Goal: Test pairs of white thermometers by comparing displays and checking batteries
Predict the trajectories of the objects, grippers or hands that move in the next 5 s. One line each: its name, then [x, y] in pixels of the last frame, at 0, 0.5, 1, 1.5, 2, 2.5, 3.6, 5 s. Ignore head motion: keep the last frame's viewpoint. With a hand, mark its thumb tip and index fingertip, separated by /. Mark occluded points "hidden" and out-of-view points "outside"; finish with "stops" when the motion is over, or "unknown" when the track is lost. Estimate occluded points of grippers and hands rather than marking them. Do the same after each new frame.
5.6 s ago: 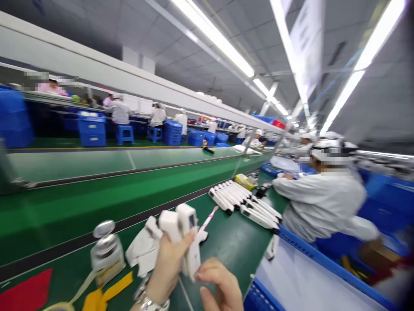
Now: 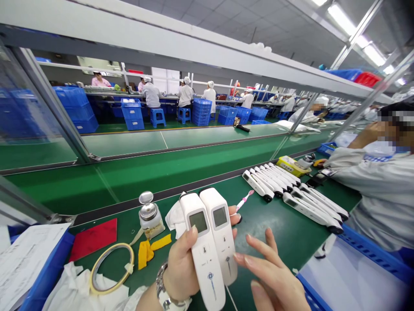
white infrared thermometer: [204, 252] [202, 254] [207, 248] [206, 251] [218, 238] stops
white infrared thermometer: [222, 235] [221, 238] [226, 241] [229, 243] [243, 238] [246, 236] [248, 237] [242, 235]
left hand: [194, 226]/[223, 209] [196, 225]/[228, 211] [203, 210]/[231, 212] [187, 205]/[225, 201] [216, 214]/[227, 216] [232, 231]/[231, 215] [226, 238]/[232, 216] [205, 215]/[222, 208]
right hand: [255, 275]/[242, 260] [250, 258]/[237, 258] unknown

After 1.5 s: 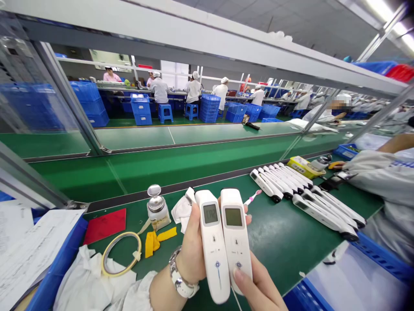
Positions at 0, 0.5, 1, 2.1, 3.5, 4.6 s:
white infrared thermometer: [213, 246] [226, 234] [230, 233] [230, 233] [228, 232] [225, 233]
white infrared thermometer: [237, 240] [251, 236] [255, 235] [257, 237] [250, 234] [248, 234]
left hand: [195, 200]/[234, 199] [224, 211]/[235, 213] [241, 228]/[240, 213] [234, 235]/[241, 214] [213, 211]/[230, 205] [217, 210]/[241, 219]
right hand: [237, 262]/[225, 238] [233, 261]/[232, 242] [237, 260]/[236, 242] [236, 261]/[237, 243] [239, 257]/[234, 237] [239, 259]/[235, 233]

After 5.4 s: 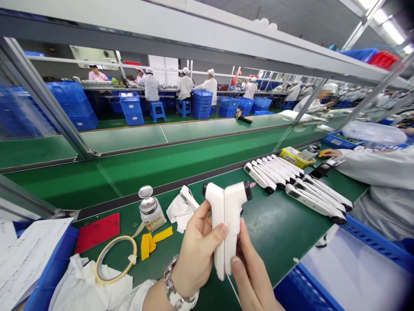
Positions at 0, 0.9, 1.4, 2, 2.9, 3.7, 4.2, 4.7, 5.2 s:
white infrared thermometer: [217, 226] [214, 230] [216, 228] [221, 231] [217, 226] [209, 229] [190, 214] [183, 214] [183, 213]
white infrared thermometer: [233, 225] [237, 230] [234, 228] [242, 231] [244, 224] [231, 234] [211, 234] [205, 239] [202, 243]
pink and white toothbrush: hidden [247, 193] [247, 193] [247, 193] [247, 193] [247, 193] [247, 193] [240, 184] [224, 223]
left hand: [227, 222]/[218, 196] [219, 210]/[214, 199] [217, 208]/[216, 196] [225, 221]/[222, 201] [220, 212]/[218, 200] [221, 212]/[218, 204] [206, 198]/[202, 190] [198, 196]/[199, 189] [198, 198]/[196, 189]
right hand: [233, 256]/[242, 225] [235, 242]/[229, 221] [244, 230]/[230, 215] [249, 239]/[238, 222] [248, 242]/[250, 214] [237, 253]/[239, 218] [232, 206]/[228, 197] [242, 187]/[242, 182] [254, 235]/[231, 220]

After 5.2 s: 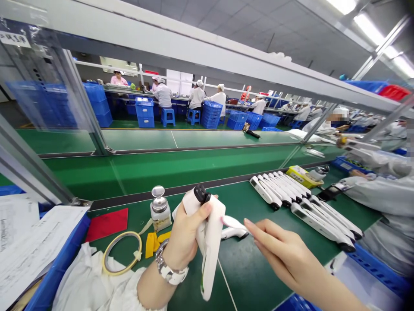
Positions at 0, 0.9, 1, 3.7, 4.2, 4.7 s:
pink and white toothbrush: [238, 225] [238, 225] [231, 279] [238, 223] stops
white infrared thermometer: hidden hidden hidden hidden [338, 255] [272, 255]
white infrared thermometer: hidden hidden hidden hidden [310, 224] [263, 226]
right hand: [262, 244]/[241, 226] [262, 252]/[239, 232] [260, 273]/[233, 258] [342, 256]/[344, 255] [312, 226]/[314, 227] [278, 241]/[270, 224]

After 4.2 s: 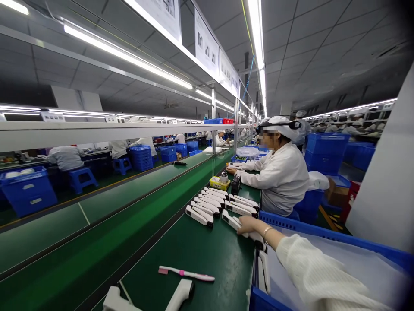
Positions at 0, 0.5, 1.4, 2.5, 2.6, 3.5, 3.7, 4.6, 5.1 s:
white infrared thermometer: [254, 235] [213, 294] [176, 258] outside outside outside outside outside outside
white infrared thermometer: [233, 223] [202, 260] [212, 272] outside outside outside outside outside outside
right hand: [234, 224]/[236, 224] [216, 266]/[206, 252] [214, 285]/[208, 287] outside outside outside outside outside outside

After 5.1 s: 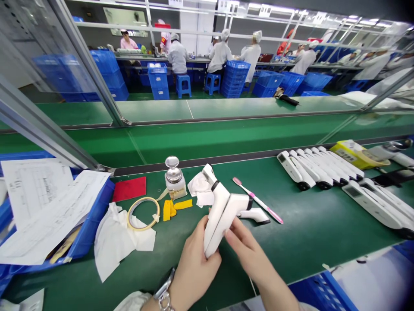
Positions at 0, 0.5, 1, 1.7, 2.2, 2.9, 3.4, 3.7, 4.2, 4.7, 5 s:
pink and white toothbrush: [258, 200] [267, 200] [237, 225] [234, 241] [272, 196] stops
white infrared thermometer: [215, 214] [213, 209] [208, 207] [208, 203] [209, 207] [223, 219] [219, 231] [216, 233] [211, 231] stops
white infrared thermometer: [226, 220] [221, 215] [215, 211] [216, 210] [219, 215] [237, 227] [243, 228] [240, 226] [235, 229] [229, 230] [229, 230]
left hand: [215, 246]/[211, 216] [212, 235]/[206, 214] [206, 231]/[202, 208] [206, 231]/[186, 201] [215, 235]/[209, 212] [217, 234]/[212, 220] [228, 241]/[218, 235] [233, 248]/[219, 227] [229, 238]/[211, 220] [222, 236]/[218, 218] [203, 222]/[212, 213]
right hand: [226, 227]/[216, 211] [275, 213]/[275, 212] [255, 250]/[241, 231] [261, 249]/[243, 234] [274, 215]/[272, 202] [230, 224]/[219, 210] [235, 227]/[230, 214] [230, 228]/[228, 213] [235, 225]/[227, 210] [234, 222]/[226, 210] [232, 221]/[225, 208]

